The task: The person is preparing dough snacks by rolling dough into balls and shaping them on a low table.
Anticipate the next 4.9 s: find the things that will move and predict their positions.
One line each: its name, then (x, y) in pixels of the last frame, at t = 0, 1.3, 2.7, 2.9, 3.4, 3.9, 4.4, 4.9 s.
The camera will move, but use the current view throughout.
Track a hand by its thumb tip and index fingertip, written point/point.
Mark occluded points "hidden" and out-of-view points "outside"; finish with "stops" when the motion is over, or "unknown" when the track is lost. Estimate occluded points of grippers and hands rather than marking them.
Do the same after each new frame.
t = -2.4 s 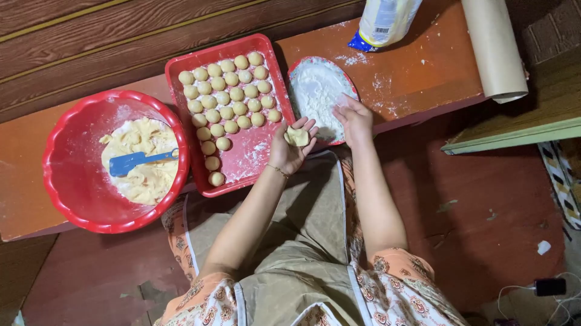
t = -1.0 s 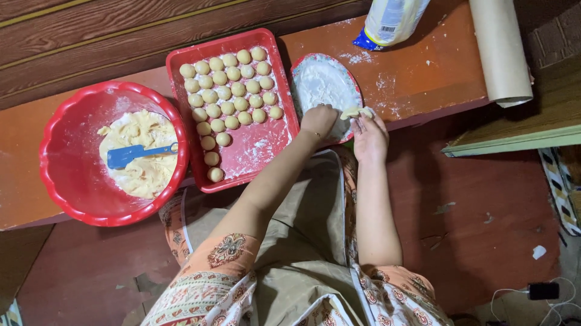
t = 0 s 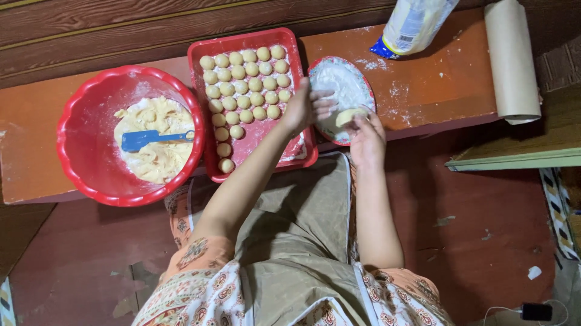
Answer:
small piece of pale yellow dough: (350, 116) (244, 143) (242, 145) (246, 141) (244, 149) (243, 156) (234, 160) (238, 160)
left hand: (304, 78)/(332, 90) (232, 141)/(237, 134) (238, 141)/(239, 138) (243, 142)/(243, 137) (251, 143)/(257, 130) (225, 127)/(239, 118) (208, 130)/(224, 111) (229, 135)/(228, 116)
right hand: (357, 114)/(362, 107) (249, 148)/(254, 137) (240, 159)/(240, 136) (254, 144)/(256, 136) (221, 141)/(222, 114) (231, 137)/(220, 116) (228, 160)/(215, 136) (218, 168)/(202, 135)

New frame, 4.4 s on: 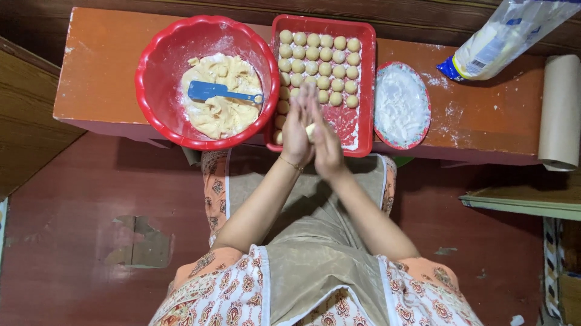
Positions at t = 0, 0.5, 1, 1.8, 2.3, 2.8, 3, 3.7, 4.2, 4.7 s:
small piece of pale yellow dough: (311, 132) (320, 131) (330, 131) (330, 137) (339, 136) (326, 119) (330, 118) stops
left hand: (291, 97)/(309, 84) (316, 107)/(315, 89) (313, 107)/(320, 84) (312, 104)/(326, 80) (336, 125)/(353, 117) (325, 115)/(325, 105) (317, 110)/(325, 99) (332, 126)/(328, 115) (334, 127)/(329, 114) (328, 117)/(326, 109)
right hand: (315, 128)/(309, 102) (312, 131)/(306, 95) (346, 103)/(358, 67) (361, 104)/(358, 69) (402, 95)/(387, 82) (321, 129)/(336, 106) (325, 124)/(335, 105) (336, 121)/(339, 115) (334, 115)/(337, 109) (333, 110)/(334, 104)

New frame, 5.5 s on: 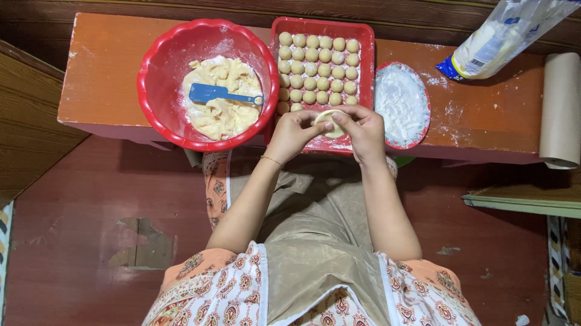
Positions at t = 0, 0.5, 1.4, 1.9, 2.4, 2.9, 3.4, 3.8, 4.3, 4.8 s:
left hand: (332, 126)/(328, 117) (327, 116)/(327, 109) (334, 121)/(328, 105) (334, 128)/(327, 116) (332, 123)/(328, 112) (331, 122)/(329, 115) (331, 123)/(329, 115) (328, 119)/(326, 112) (322, 113)/(322, 111) (328, 122)/(325, 115)

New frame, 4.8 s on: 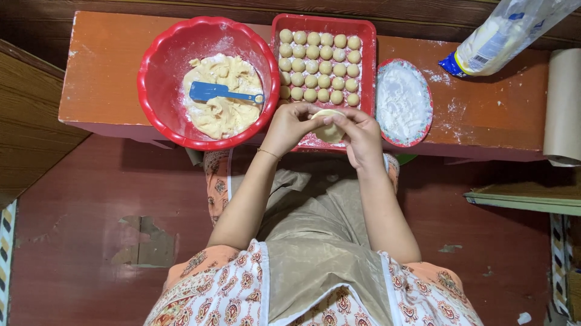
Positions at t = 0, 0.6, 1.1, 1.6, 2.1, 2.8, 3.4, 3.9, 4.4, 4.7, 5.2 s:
left hand: (329, 121)/(326, 113) (328, 111)/(326, 107) (326, 108)/(324, 108) (320, 107)/(321, 106) (322, 123)/(320, 115) (318, 113)/(318, 107) (317, 106)/(321, 111) (325, 122)/(324, 112) (298, 96)/(331, 108) (320, 114)/(328, 115) (311, 103)/(324, 107)
right hand: (337, 116)/(338, 110) (340, 111)/(337, 104) (333, 115)/(333, 110) (332, 116)/(335, 109) (349, 108)/(348, 105) (337, 118)/(335, 110) (338, 113)/(339, 104) (335, 116)/(335, 111) (336, 112)/(336, 105) (333, 113)/(333, 106) (323, 125)/(322, 118)

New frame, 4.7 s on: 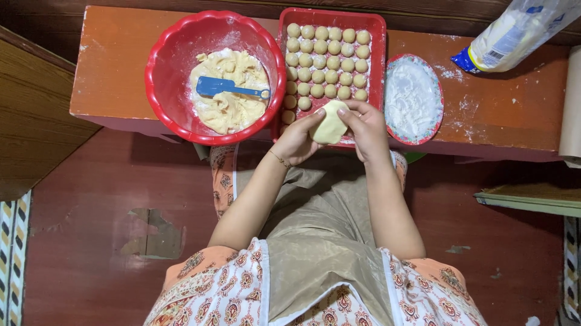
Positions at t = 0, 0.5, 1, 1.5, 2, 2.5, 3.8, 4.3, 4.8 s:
small piece of pale yellow dough: (330, 122) (323, 120) (324, 118) (328, 114) (324, 109) (328, 110) (329, 110) (328, 109) (325, 106)
left hand: (326, 111)/(334, 112) (317, 99)/(330, 103) (331, 109)/(330, 102) (324, 108)/(323, 104) (327, 107)/(319, 98) (330, 114)/(321, 106) (328, 110)/(323, 102) (333, 112)/(323, 98) (330, 109)/(324, 99)
right hand: (338, 110)/(339, 103) (329, 121)/(328, 114) (335, 116)/(340, 108) (331, 114)/(341, 110) (338, 113)/(341, 108) (336, 117)/(337, 112) (335, 120)/(354, 99) (340, 116)/(342, 109) (336, 117)/(341, 103)

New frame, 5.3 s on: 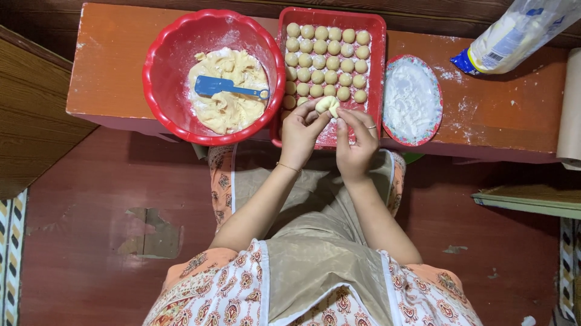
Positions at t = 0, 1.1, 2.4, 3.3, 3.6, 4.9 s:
small piece of pale yellow dough: (328, 106) (333, 119) hidden (330, 145) (319, 140) (342, 142)
left hand: (330, 111)/(323, 96) (331, 116)/(329, 109) (337, 126)/(347, 118) (330, 118)/(331, 93) (310, 105)/(316, 77) (312, 140)/(337, 87)
right hand: (339, 119)/(339, 112) (335, 126)/(338, 109) (333, 105)/(345, 74) (339, 131)/(342, 95) (321, 139)/(325, 105) (379, 101)/(372, 65)

